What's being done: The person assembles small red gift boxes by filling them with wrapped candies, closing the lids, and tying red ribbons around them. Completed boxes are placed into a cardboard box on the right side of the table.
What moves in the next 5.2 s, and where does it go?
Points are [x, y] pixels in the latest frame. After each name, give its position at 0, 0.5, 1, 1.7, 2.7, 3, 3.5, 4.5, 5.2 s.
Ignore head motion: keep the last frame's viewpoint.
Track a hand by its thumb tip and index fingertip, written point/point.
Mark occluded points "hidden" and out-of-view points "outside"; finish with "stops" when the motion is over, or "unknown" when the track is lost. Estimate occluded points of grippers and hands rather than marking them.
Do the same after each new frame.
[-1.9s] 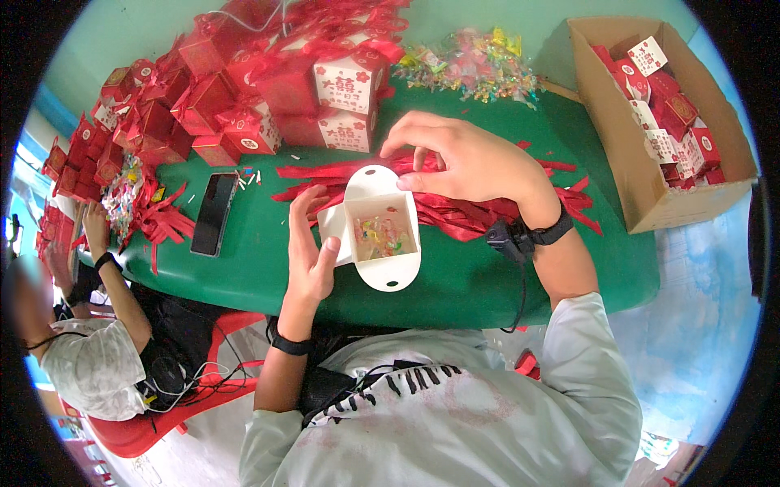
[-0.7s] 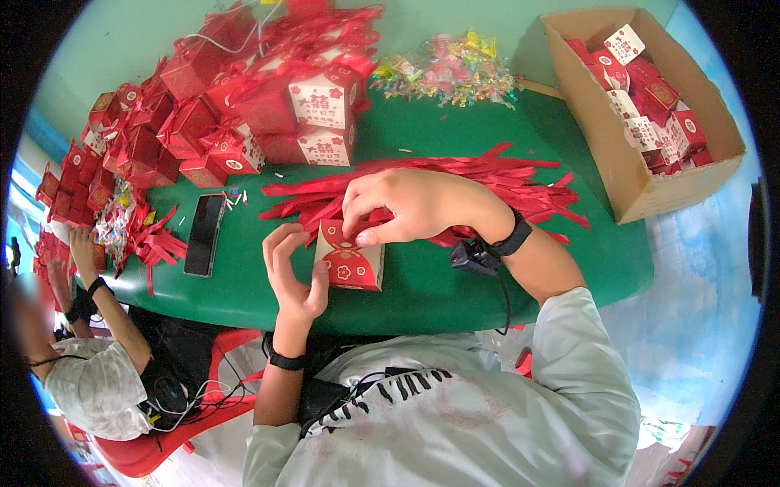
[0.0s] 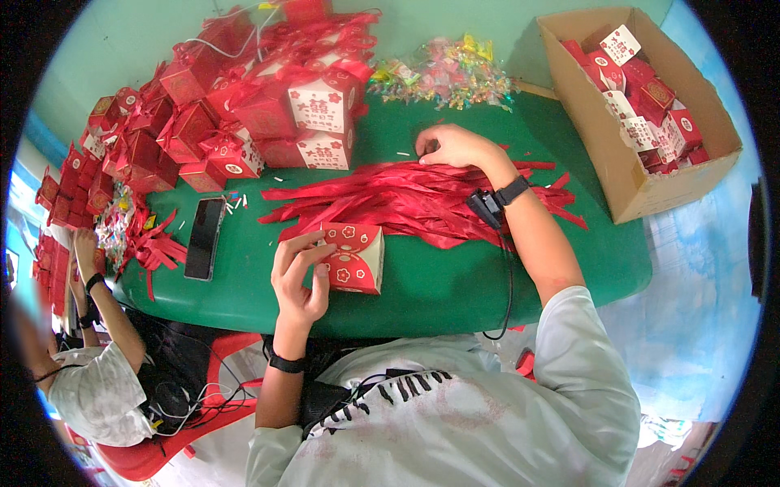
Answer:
red and white gift box: [351, 258] [351, 257] [352, 256] [351, 257] [349, 262] [349, 258] [350, 257] [333, 263] [331, 264]
red ribbon: [420, 163] [411, 150] [469, 91] [498, 50] [508, 81] [509, 80] [491, 151] [426, 220] [385, 249]
left hand: [323, 263]/[328, 247] [321, 263]/[329, 245] [325, 267]/[329, 247] [323, 262]/[325, 246] [322, 267]/[328, 249] [324, 262]/[328, 246] [322, 264]/[329, 246] [322, 293]/[308, 236] [317, 251]/[315, 239]
right hand: [422, 163]/[419, 151] [416, 153]/[419, 149] [475, 63]/[458, 51] [512, 56]/[493, 60] [450, 83]/[450, 96] [493, 45]/[473, 60] [463, 64]/[460, 86] [378, 189]/[390, 190] [344, 240]/[351, 235]

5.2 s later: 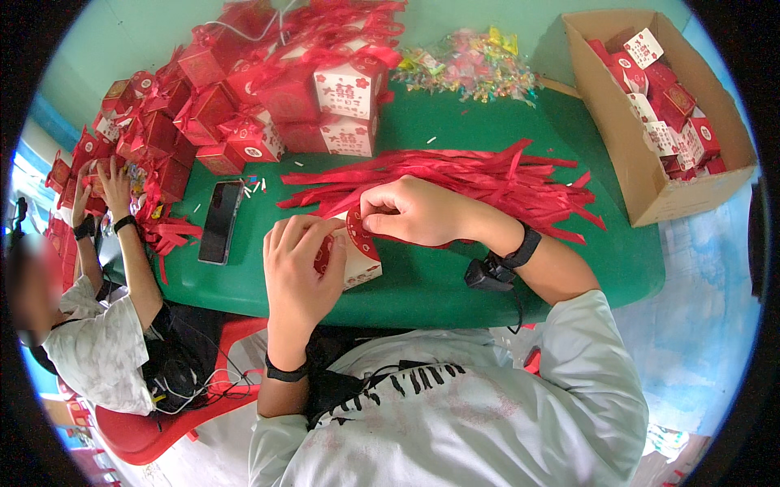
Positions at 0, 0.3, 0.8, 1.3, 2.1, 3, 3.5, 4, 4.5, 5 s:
red and white gift box: [352, 252] [354, 250] [356, 254] [352, 251] [355, 253] [354, 252] [339, 265] [343, 267] [342, 265] [360, 268]
red ribbon: [408, 239] [407, 240] [397, 258] [405, 291] [404, 246] [425, 274] [327, 264] [346, 251] [359, 242] [389, 266]
left hand: [339, 238]/[337, 226] [343, 237]/[341, 225] [339, 242]/[340, 234] [343, 247]/[340, 239] [341, 261]/[351, 237] [349, 245]/[347, 235] [275, 284]/[269, 277] [321, 257]/[317, 247] [304, 250]/[302, 231] [318, 260]/[309, 225]
right hand: [367, 228]/[374, 223] [367, 230]/[370, 225] [350, 224]/[341, 209] [413, 273]/[422, 253] [376, 245]/[382, 249] [369, 236]/[381, 225] [357, 270]/[344, 238] [339, 248]/[341, 236] [338, 233]/[346, 233] [339, 226]/[349, 228]

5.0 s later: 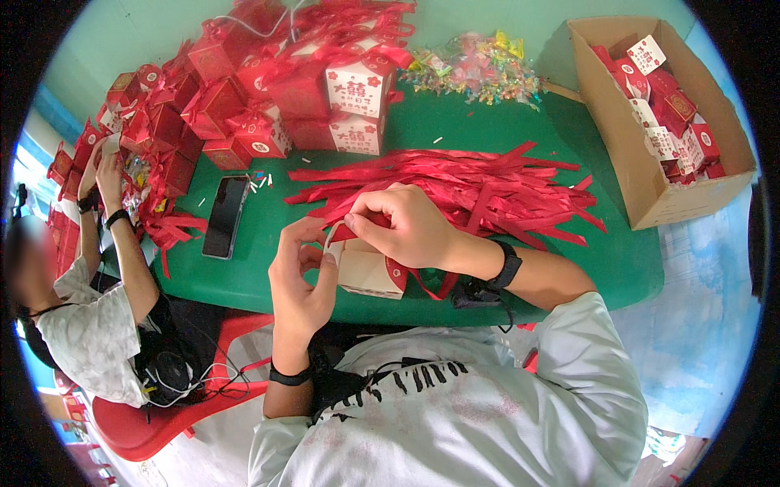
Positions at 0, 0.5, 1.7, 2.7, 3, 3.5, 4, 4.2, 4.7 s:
red ribbon: [396, 262] [396, 268] [381, 254] [384, 248] [388, 250] [386, 242] [379, 242] [382, 239] [377, 244]
left hand: [325, 255]/[318, 220] [328, 241]/[335, 229] [338, 248]/[337, 252] [295, 248]/[298, 230] [346, 248]/[357, 236] [329, 240]/[327, 245] [331, 238]/[333, 251] [333, 232]/[340, 244] [348, 251]/[332, 219]
right hand: [348, 221]/[358, 224] [349, 235]/[357, 232] [352, 231]/[364, 232] [431, 165]/[430, 174] [408, 273]/[407, 241] [410, 250]/[416, 242] [413, 248]/[417, 246] [425, 225]/[421, 248] [397, 258]/[407, 229]

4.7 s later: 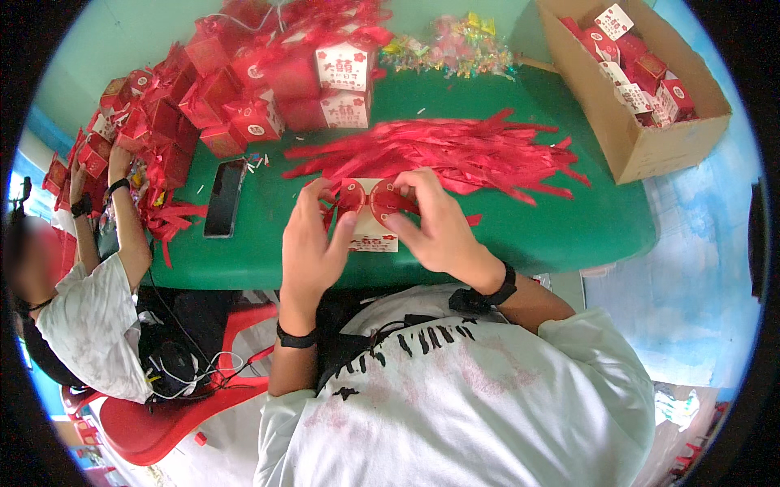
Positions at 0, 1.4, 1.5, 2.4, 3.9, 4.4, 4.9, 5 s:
red and white gift box: [368, 215] [374, 204] [376, 202] [373, 212] [368, 204] stops
red ribbon: [373, 200] [373, 181] [377, 181] [370, 192] [362, 191] [359, 189] [365, 186] [366, 186]
left hand: [346, 208]/[329, 182] [356, 190]/[359, 180] [360, 196]/[366, 184] [356, 197]/[360, 185] [353, 194]/[351, 188] [341, 186]/[340, 184] [332, 191]/[330, 188] [328, 192]/[326, 190]
right hand: [392, 211]/[400, 184] [403, 196]/[409, 185] [400, 182]/[403, 169] [373, 203]/[379, 191] [370, 205]/[378, 198] [381, 189]/[384, 183] [403, 183]/[408, 175] [407, 183]/[413, 175]

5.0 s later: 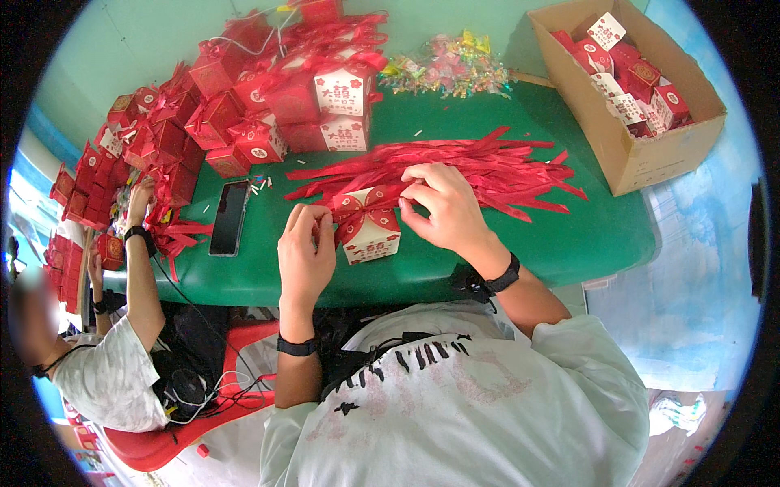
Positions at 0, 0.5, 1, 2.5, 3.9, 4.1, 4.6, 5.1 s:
red and white gift box: [368, 225] [365, 224] [361, 226] [361, 226] [395, 84] [384, 85] [412, 18] [359, 0]
red ribbon: [364, 209] [362, 208] [358, 212] [358, 212] [394, 61] [383, 61] outside outside
left hand: [328, 216]/[326, 214] [315, 214]/[316, 215] [313, 203]/[327, 209] [324, 219]/[325, 226] [309, 237]/[315, 240] [309, 240]/[314, 244] [316, 237]/[318, 239] [319, 250]/[318, 251]
right hand: [404, 205]/[409, 198] [405, 207]/[410, 199] [401, 206]/[404, 197] [391, 194]/[395, 207] [415, 101]/[430, 66] [404, 97]/[421, 60] [435, 22]/[453, 0] [374, 5]/outside

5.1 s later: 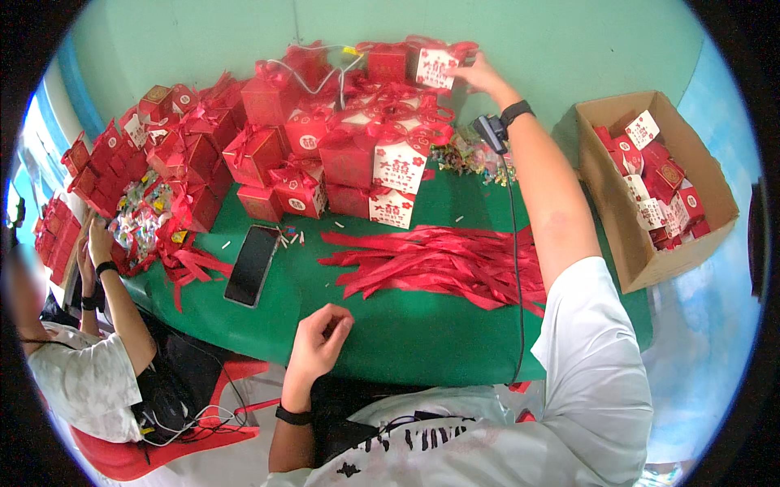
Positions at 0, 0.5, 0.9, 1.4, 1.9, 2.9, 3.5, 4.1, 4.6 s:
red and white gift box: [684, 209] [684, 209] [684, 209] [684, 209] [684, 209] [684, 209] [684, 207] [670, 170] [415, 314]
left hand: [347, 319]/[345, 319] [348, 317]/[346, 317] [341, 316]/[342, 318] [336, 317]/[335, 320] [348, 307]/[347, 309] [345, 310]/[344, 313] [338, 315]/[336, 317] [343, 313]/[341, 314] [395, 353]/[395, 328]
right hand: [441, 69]/[469, 53] [441, 70]/[443, 69] [486, 71]/[484, 72] [624, 157]/[627, 160] [633, 171]/[633, 172] [641, 158]/[644, 159] [664, 191]/[669, 180] [607, 127]/[614, 63] [434, 349]/[424, 273]

